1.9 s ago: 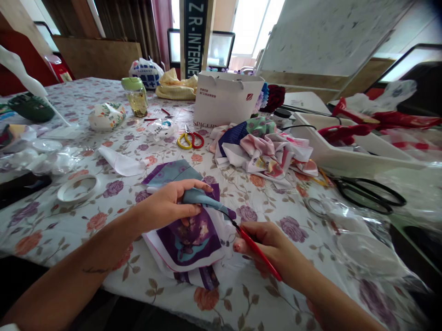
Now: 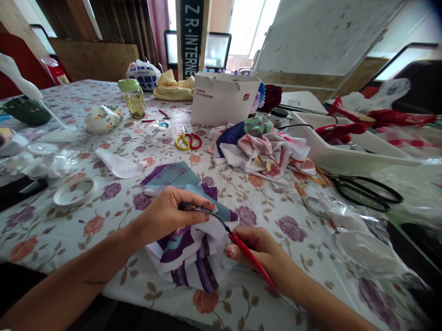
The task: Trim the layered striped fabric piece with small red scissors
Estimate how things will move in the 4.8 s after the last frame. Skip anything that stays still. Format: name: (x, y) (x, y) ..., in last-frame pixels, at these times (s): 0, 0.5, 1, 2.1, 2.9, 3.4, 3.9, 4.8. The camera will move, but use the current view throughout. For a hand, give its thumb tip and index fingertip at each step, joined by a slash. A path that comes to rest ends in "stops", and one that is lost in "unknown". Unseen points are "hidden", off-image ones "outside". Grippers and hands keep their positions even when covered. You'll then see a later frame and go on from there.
left hand: (212, 217)/(215, 209) (211, 215)/(215, 206) (214, 224)/(219, 211) (211, 231)/(218, 215) (214, 230)/(220, 211) (217, 230)/(223, 211) (217, 232)/(224, 211) (217, 228)/(221, 207)
right hand: (219, 246)/(239, 258) (221, 246)/(243, 257) (223, 251)/(243, 262) (219, 258)/(247, 262) (222, 252)/(245, 261) (224, 252)/(244, 262) (222, 256)/(245, 262) (229, 247)/(247, 261)

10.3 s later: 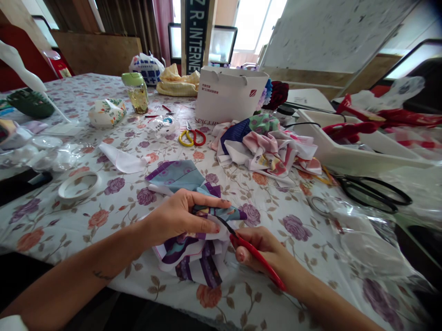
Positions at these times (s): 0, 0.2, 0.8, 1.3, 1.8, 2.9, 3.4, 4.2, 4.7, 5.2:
left hand: (224, 231)/(232, 206) (225, 231)/(232, 205) (225, 232)/(232, 207) (225, 233)/(232, 204) (220, 208)/(214, 200) (217, 216)/(223, 207) (217, 217)/(222, 206) (211, 203)/(205, 197) (210, 202)/(204, 195) (207, 209)/(214, 211)
right hand: (230, 249)/(250, 259) (230, 248)/(252, 260) (231, 251)/(251, 261) (228, 250)/(253, 257) (233, 242)/(251, 254) (225, 246)/(250, 255) (226, 245)/(250, 255) (222, 244)/(247, 254) (223, 245)/(249, 255) (223, 247)/(245, 255)

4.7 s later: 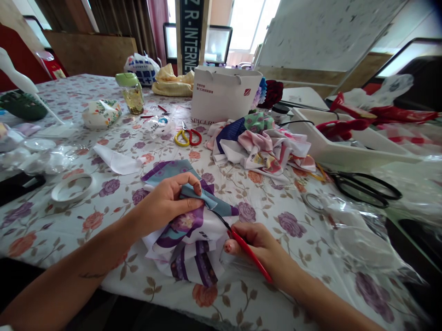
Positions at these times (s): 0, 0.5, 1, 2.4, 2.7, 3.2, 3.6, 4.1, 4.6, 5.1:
left hand: (205, 201)/(198, 194) (201, 208)/(208, 210) (209, 215)/(209, 217) (211, 223)/(220, 202) (209, 226)/(221, 207) (208, 226)/(222, 205) (208, 223)/(221, 202) stops
right hand: (218, 243)/(244, 253) (217, 246)/(240, 253) (217, 248)/(241, 254) (225, 245)/(245, 257) (224, 249)/(246, 260) (224, 251)/(249, 258) (224, 243)/(247, 256) stops

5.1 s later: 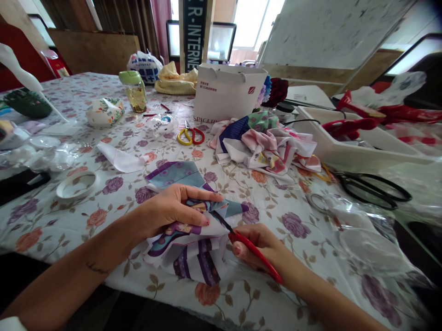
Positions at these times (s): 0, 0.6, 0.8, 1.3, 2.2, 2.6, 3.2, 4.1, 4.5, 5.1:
small red-handled scissors: (249, 246) (248, 249) (248, 248) (251, 242) (253, 243) (252, 246) (255, 242) (254, 243) (258, 228) (254, 233)
purple, blue and white striped fabric: (193, 231) (192, 232) (192, 232) (194, 229) (196, 228) (195, 228) (194, 229) (195, 228) (199, 238) (200, 240)
left hand: (213, 223)/(224, 200) (215, 227)/(226, 204) (214, 225)/(225, 203) (212, 209)/(218, 194) (213, 206)/(214, 193) (214, 204)/(213, 195) (205, 209)/(208, 213) (209, 203)/(213, 201) (223, 222)/(224, 221) (225, 225)/(223, 212)
right hand: (230, 243)/(249, 258) (224, 248)/(246, 259) (224, 248)/(248, 258) (229, 238)/(248, 252) (231, 239)/(247, 254) (230, 244)/(251, 256) (233, 236)/(252, 250) (226, 238)/(250, 249) (226, 236)/(246, 227) (223, 234)/(241, 234)

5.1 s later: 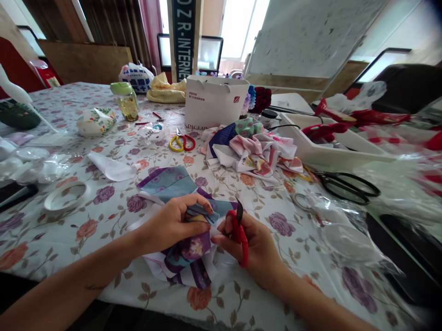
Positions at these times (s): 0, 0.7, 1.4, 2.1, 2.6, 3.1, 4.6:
small red-handled scissors: (240, 233) (238, 238) (241, 242) (235, 245) stops
purple, blue and white striped fabric: (189, 244) (188, 243) (186, 234) stops
left hand: (213, 227)/(211, 215) (210, 224)/(212, 222) (202, 214)/(205, 204) (201, 217)/(206, 206) (201, 220)/(207, 207) stops
right hand: (211, 236)/(228, 235) (211, 240)/(225, 239) (217, 236)/(236, 252) (210, 243)/(235, 256) (210, 241)/(233, 255) (210, 240)/(235, 255) (210, 242)/(237, 253)

